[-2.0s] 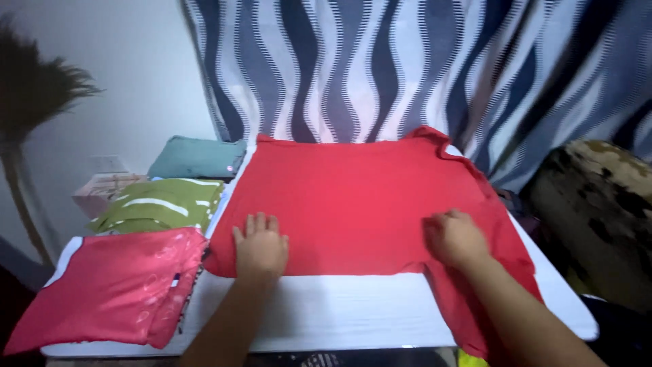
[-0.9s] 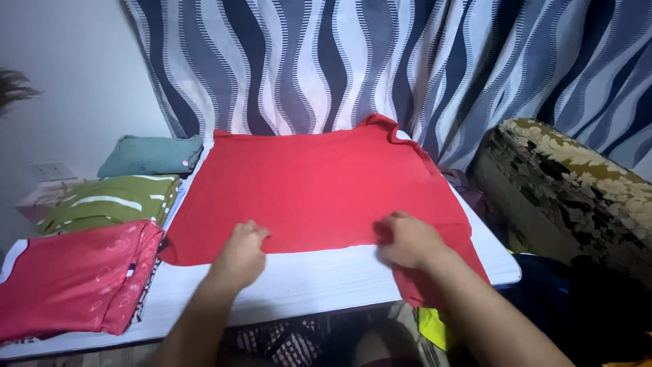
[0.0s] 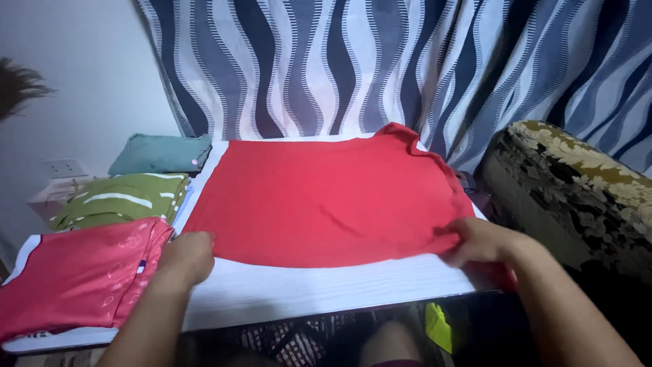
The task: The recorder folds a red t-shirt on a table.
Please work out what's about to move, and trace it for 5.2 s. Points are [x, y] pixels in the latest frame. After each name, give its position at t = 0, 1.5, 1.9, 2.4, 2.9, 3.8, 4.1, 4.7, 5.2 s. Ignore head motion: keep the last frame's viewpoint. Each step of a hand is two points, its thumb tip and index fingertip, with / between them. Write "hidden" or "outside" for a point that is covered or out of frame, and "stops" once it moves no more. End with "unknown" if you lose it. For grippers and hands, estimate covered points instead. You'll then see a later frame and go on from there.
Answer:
red t-shirt: [326, 202] [334, 190] [332, 194] [331, 183] [328, 180] [330, 185] [330, 185] [330, 185] [325, 193]
left hand: [208, 245]/[210, 245] [207, 194]/[201, 195] [213, 194]/[205, 196] [210, 190]/[201, 192] [203, 196]/[192, 193] [267, 200]/[241, 185] [263, 199]/[238, 182] [281, 210]/[269, 189] [404, 213]/[400, 200]
right hand: [445, 263]/[436, 231] [446, 176]/[455, 175] [442, 180]/[462, 167] [371, 178]/[378, 165] [355, 178]/[362, 174] [379, 194]/[389, 182] [376, 207]/[390, 186] [455, 213]/[453, 204] [475, 211]/[477, 221]

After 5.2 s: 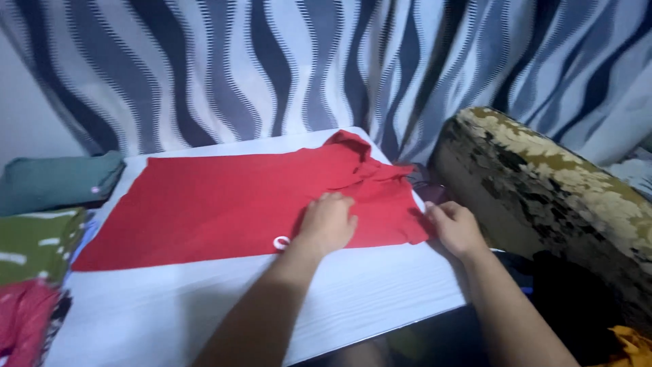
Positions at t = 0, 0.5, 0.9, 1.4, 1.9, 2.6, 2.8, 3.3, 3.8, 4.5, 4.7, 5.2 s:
red t-shirt: [267, 204] [262, 202] [261, 205] [260, 207] [262, 199] [263, 206] [264, 203] [257, 194] stops
left hand: [354, 219]/[350, 204] [380, 226]/[376, 208] [379, 227]/[375, 209] [378, 229]/[374, 209] [360, 194]/[359, 182] [352, 162]/[353, 163] [348, 153]/[349, 149] [326, 204]/[319, 199] [331, 195]/[335, 188] [337, 208]/[334, 180] [333, 211]/[331, 188] [328, 205]/[337, 190]
right hand: [427, 207]/[431, 215] [421, 243]/[420, 229] [434, 243]/[433, 236] [430, 242]/[433, 230] [421, 189]/[429, 180] [400, 148]/[400, 151] [403, 143]/[402, 140] [401, 182]/[411, 187] [398, 178]/[395, 178] [393, 201]/[386, 184] [399, 203]/[388, 187] [381, 202]/[396, 199]

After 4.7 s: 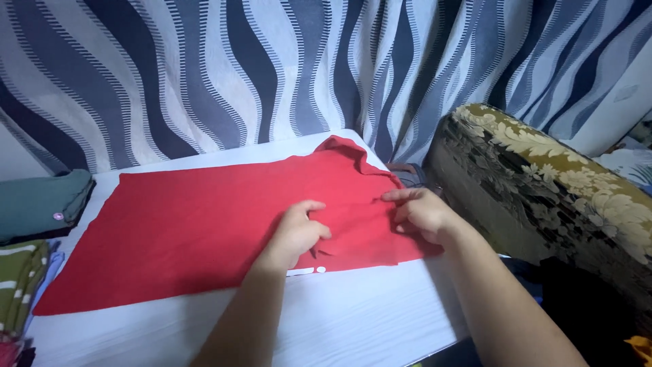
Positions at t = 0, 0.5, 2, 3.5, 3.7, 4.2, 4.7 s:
red t-shirt: [241, 221] [241, 221] [237, 219] [266, 215] stops
left hand: [325, 230]/[322, 203] [319, 224]/[328, 205] [301, 204]/[304, 198] [195, 234]/[187, 219] [172, 256]/[145, 237] [132, 257]/[114, 243] [158, 252]/[131, 231]
right hand: [396, 216]/[383, 199] [377, 216]/[393, 211] [388, 201]/[382, 198] [336, 240]/[364, 193] [345, 239]/[371, 192] [341, 228]/[361, 186] [237, 279]/[252, 212]

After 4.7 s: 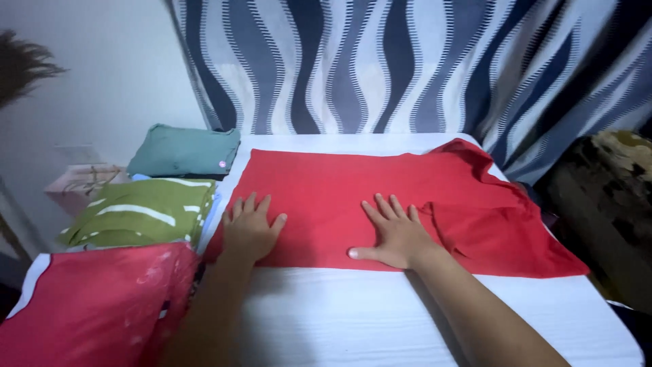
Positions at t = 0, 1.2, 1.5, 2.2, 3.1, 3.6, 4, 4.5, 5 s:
red t-shirt: [377, 209] [378, 225] [369, 214] [378, 216] [375, 223] [374, 216] [377, 222] [378, 218] [395, 230]
left hand: [283, 219]/[265, 196] [290, 162]/[291, 157] [283, 156]/[285, 156] [280, 154]/[279, 153] [303, 164]/[279, 154] [287, 156]/[268, 144] [278, 156]/[282, 148] [277, 155]/[280, 153] [257, 175]/[262, 176]
right hand: [348, 258]/[365, 202] [462, 164]/[475, 140] [469, 141]/[476, 137] [456, 153]/[484, 143] [438, 152]/[445, 149] [448, 155]/[453, 142] [454, 159]/[461, 135] [466, 153]/[471, 143] [527, 200]/[525, 181]

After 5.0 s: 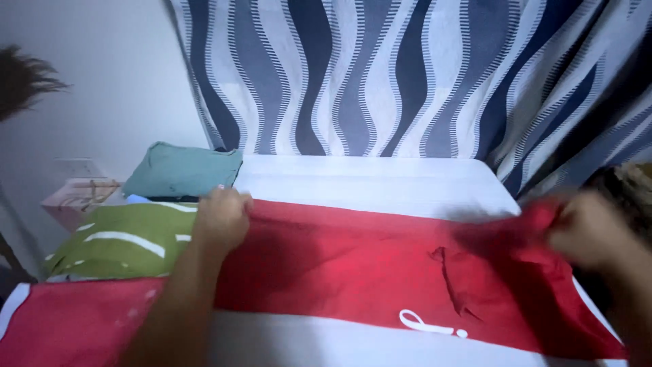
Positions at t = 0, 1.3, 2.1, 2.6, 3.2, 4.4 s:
red t-shirt: [387, 270] [388, 280] [385, 296] [389, 305] [386, 291] [402, 293]
left hand: [241, 207]/[247, 207] [257, 253]/[249, 240] outside/[486, 338] [448, 311]/[445, 308] [479, 273]/[466, 279] outside/[522, 342]
right hand: [527, 239]/[525, 218] [487, 337]/[488, 292] [547, 358]/[547, 338] [585, 352]/[578, 341] [564, 288]/[560, 270] [572, 260]/[569, 259]

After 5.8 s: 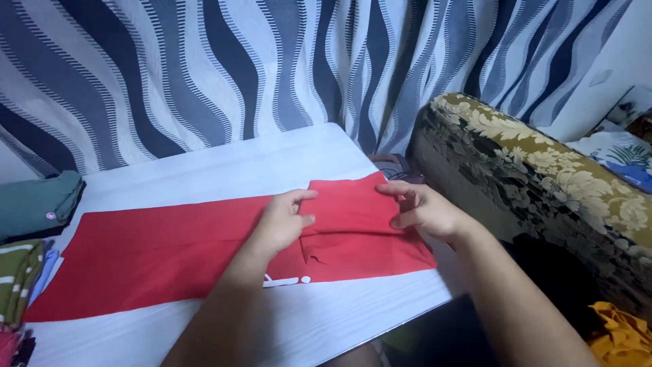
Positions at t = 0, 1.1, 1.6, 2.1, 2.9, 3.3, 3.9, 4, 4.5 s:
red t-shirt: [244, 245] [251, 244] [251, 244] [251, 244] [258, 245] [271, 242] [270, 238] [292, 234] [310, 229]
left hand: [311, 216]/[316, 196] [233, 229]/[218, 208] [187, 249]/[161, 230] [128, 264]/[102, 245] [117, 257]/[92, 262] [124, 259]/[108, 260] [145, 223]/[127, 200] [187, 217]/[179, 196] [199, 226]/[196, 208]
right hand: [395, 225]/[377, 190] [328, 242]/[349, 198] [248, 246]/[257, 201] [210, 280]/[226, 212] [141, 311]/[159, 242] [127, 317]/[151, 240] [204, 214]/[206, 201] [226, 200]/[220, 202] [239, 240]/[234, 201]

